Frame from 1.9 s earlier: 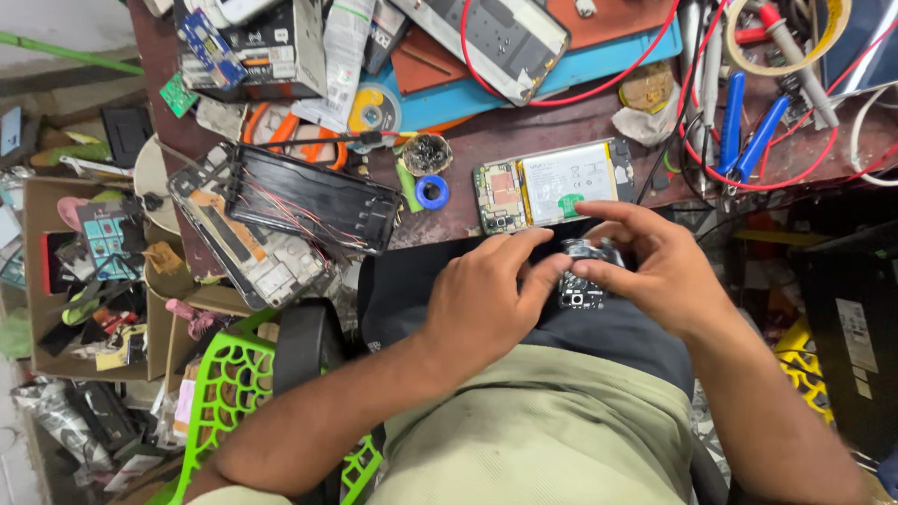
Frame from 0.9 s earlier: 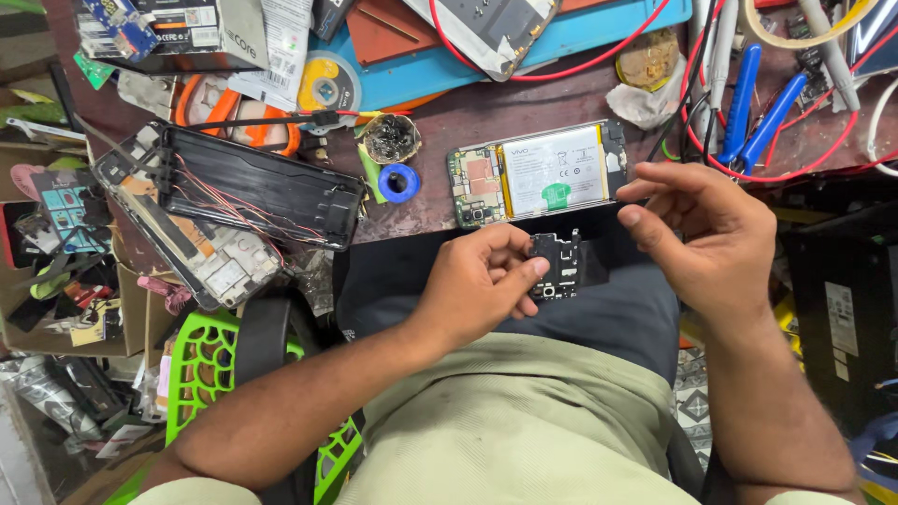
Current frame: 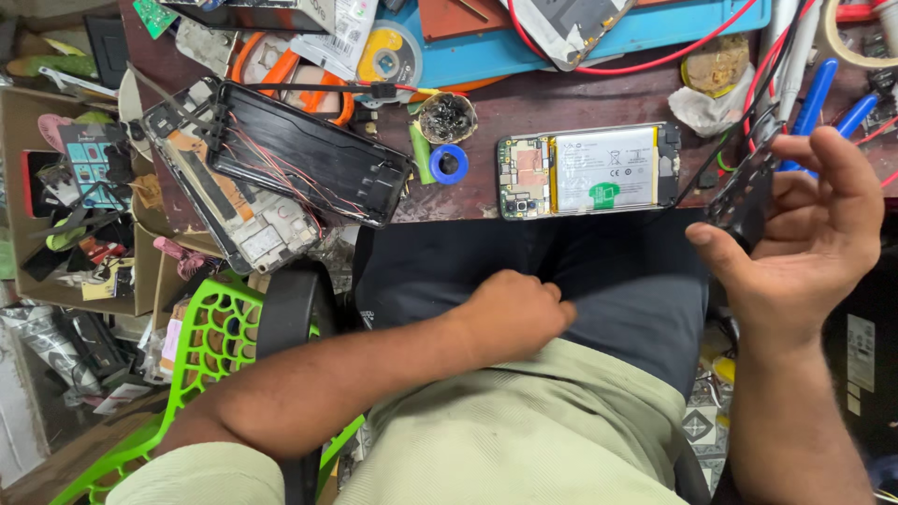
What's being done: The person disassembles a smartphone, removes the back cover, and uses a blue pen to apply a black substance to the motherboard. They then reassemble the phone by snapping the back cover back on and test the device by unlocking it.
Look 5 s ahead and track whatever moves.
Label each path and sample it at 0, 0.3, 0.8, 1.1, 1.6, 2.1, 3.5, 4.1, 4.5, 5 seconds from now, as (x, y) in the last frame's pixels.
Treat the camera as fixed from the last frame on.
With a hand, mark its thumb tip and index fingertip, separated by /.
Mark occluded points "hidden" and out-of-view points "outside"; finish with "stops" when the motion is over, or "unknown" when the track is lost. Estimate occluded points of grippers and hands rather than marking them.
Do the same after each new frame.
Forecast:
black motherboard cover plate: (744, 201) (751, 189) (794, 194) (790, 187) (787, 183) (788, 182) (630, 198) (689, 246) (729, 280) (595, 194)
left hand: (559, 336)/(548, 322) (540, 304)/(538, 303) (570, 325)/(571, 312) (567, 280)/(567, 276) (557, 309)/(556, 297) (546, 312)/(552, 288) (556, 262)/(556, 251) (568, 258)/(576, 233) (555, 331)/(569, 293) (511, 212)/(463, 200)
right hand: (687, 235)/(815, 150) (689, 226)/(833, 165) (722, 222)/(879, 165) (719, 221)/(869, 160) (717, 216)/(866, 155) (721, 218)/(867, 156) (590, 230)/(674, 160) (624, 263)/(732, 169) (638, 290)/(770, 206) (572, 237)/(620, 142)

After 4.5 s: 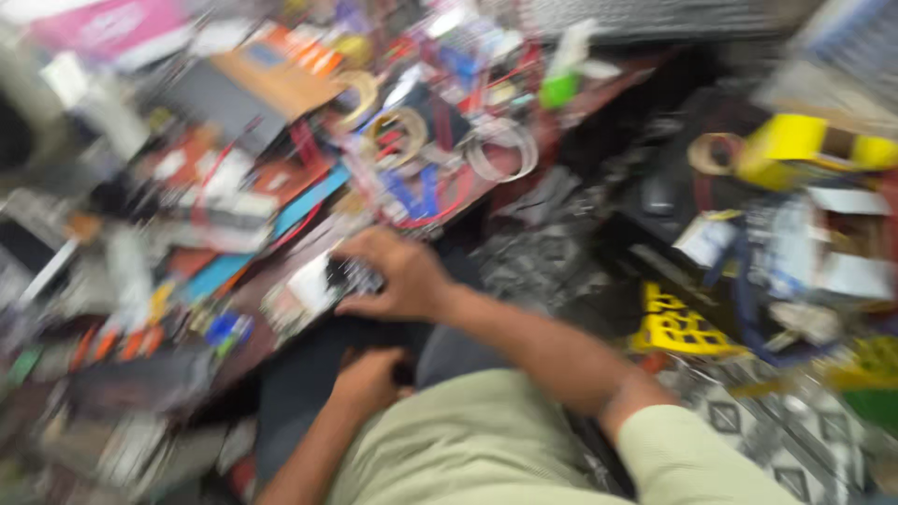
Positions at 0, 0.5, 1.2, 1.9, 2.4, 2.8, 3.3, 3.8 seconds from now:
black motherboard cover plate: (351, 276) (317, 289) (282, 308) (289, 307) (289, 306) (292, 306) (286, 305) (284, 305)
left hand: (422, 397)/(419, 364) (307, 333)/(276, 347) (319, 342)/(275, 315) (323, 344)/(277, 303) (321, 340)/(276, 306) (323, 350)/(278, 304) (304, 327)/(275, 304) (303, 331)/(272, 304)
right hand: (316, 311)/(309, 239) (332, 319)/(304, 258) (319, 327)/(271, 278) (322, 318)/(280, 274) (322, 318)/(277, 278) (329, 307)/(280, 275) (319, 311)/(275, 276) (309, 312)/(273, 284)

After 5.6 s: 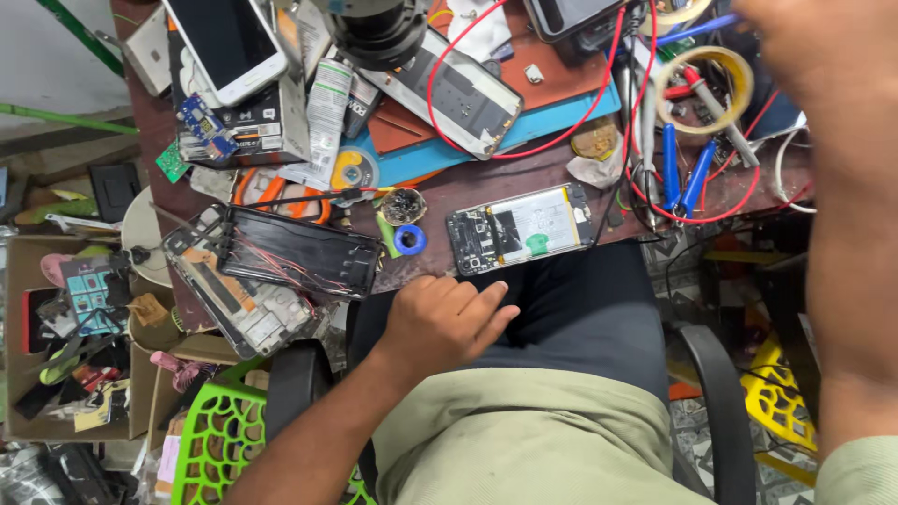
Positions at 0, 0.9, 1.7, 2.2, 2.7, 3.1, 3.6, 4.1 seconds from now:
blue precision screwdriver: (697, 29) (572, 107) (558, 211) (555, 233) (559, 248) (554, 252) (546, 249) (501, 212)
left hand: (512, 313)/(499, 288) (502, 297)/(490, 283) (489, 281)/(475, 254) (482, 281)/(474, 275) (490, 290)/(484, 280) (495, 294)/(491, 285) (497, 296)/(475, 261) (499, 296)/(471, 244)
right hand: (742, 22)/(732, 10) (541, 115)/(543, 104) (554, 208)/(550, 204) (531, 250)/(536, 232) (535, 275)/(545, 235) (535, 274)/(562, 199) (528, 263)/(563, 215) (494, 222)/(507, 180)

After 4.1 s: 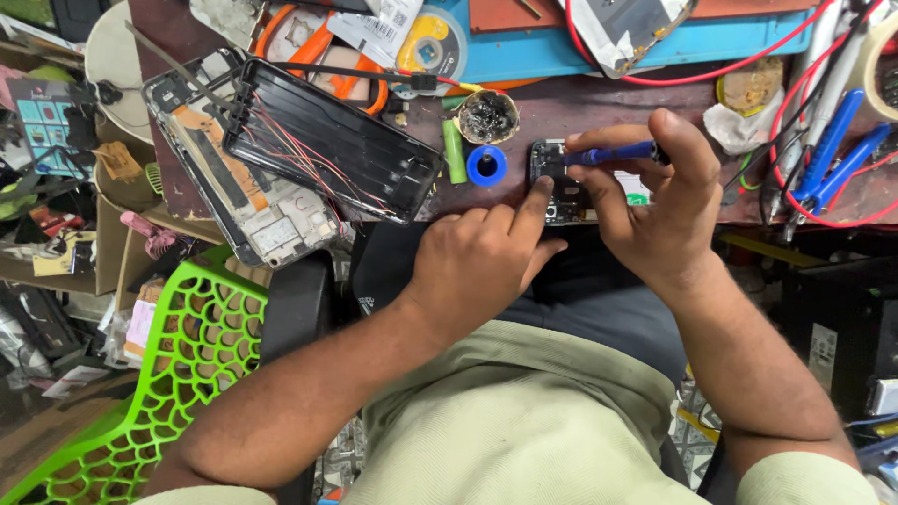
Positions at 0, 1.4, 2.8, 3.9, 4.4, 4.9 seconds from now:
blue precision screwdriver: (612, 154) (579, 156) (700, 31) (705, 153) (674, 175) (664, 205)
left hand: (557, 252)/(544, 183) (573, 226)/(546, 181) (566, 230)/(544, 183) (566, 211)/(550, 184) (559, 219)/(552, 208) (567, 244)/(554, 200)
right hand: (585, 163)/(657, 116) (567, 161)/(596, 137) (694, 31)/(774, 29) (718, 141)/(795, 102) (675, 171)/(756, 131) (641, 212)/(746, 170)

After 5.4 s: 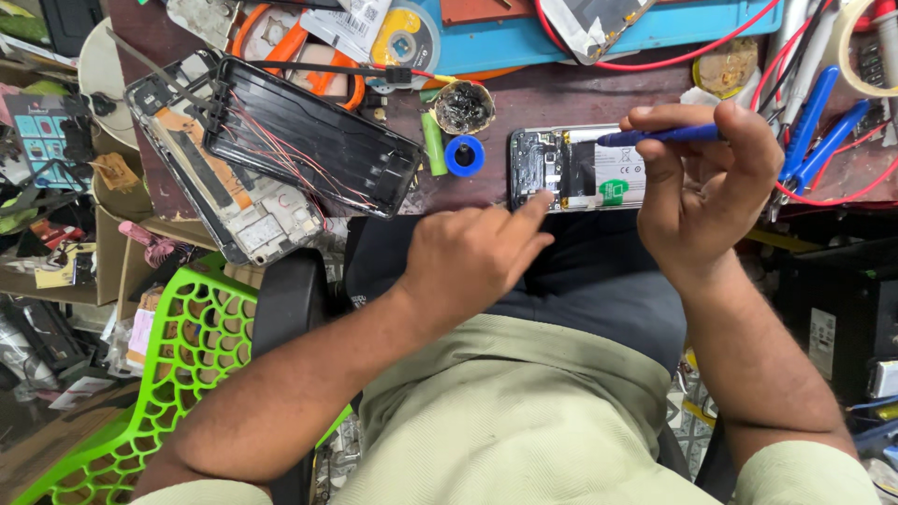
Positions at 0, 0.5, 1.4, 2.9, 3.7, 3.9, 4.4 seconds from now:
blue precision screwdriver: (659, 136) (636, 210) (601, 210) (598, 204) outside (718, 27) (669, 148)
left hand: (550, 253)/(547, 206) (502, 289)/(503, 288) (535, 238)/(523, 189) (535, 227)/(528, 173) (537, 226)/(530, 173) (546, 215)/(534, 181) (540, 199)/(530, 176)
right hand: (645, 141)/(730, 107) (624, 206)/(685, 192) (595, 214)/(626, 198) (593, 204)/(619, 188) outside (690, 28)/(790, 25) (665, 144)/(743, 117)

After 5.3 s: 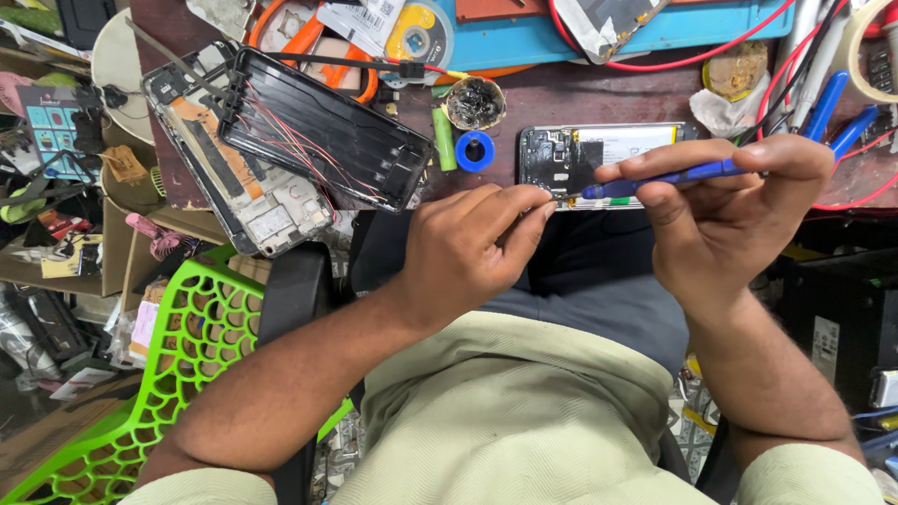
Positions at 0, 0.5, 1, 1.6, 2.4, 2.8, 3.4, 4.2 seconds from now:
blue precision screwdriver: (665, 178) (643, 188) (673, 183) (657, 198) (619, 117) (601, 108) (570, 120) (569, 109)
left hand: (545, 206)/(539, 199) (551, 213)/(543, 206) (548, 212)/(540, 210) (554, 219)/(548, 211) (542, 225)/(529, 182) stops
right hand: (645, 183)/(725, 160) (630, 191)/(696, 172) (652, 195)/(753, 148) (646, 199)/(721, 177) (586, 130)/(672, 53) (574, 121)/(631, 57) (568, 110)/(578, 67) (584, 103)/(589, 70)

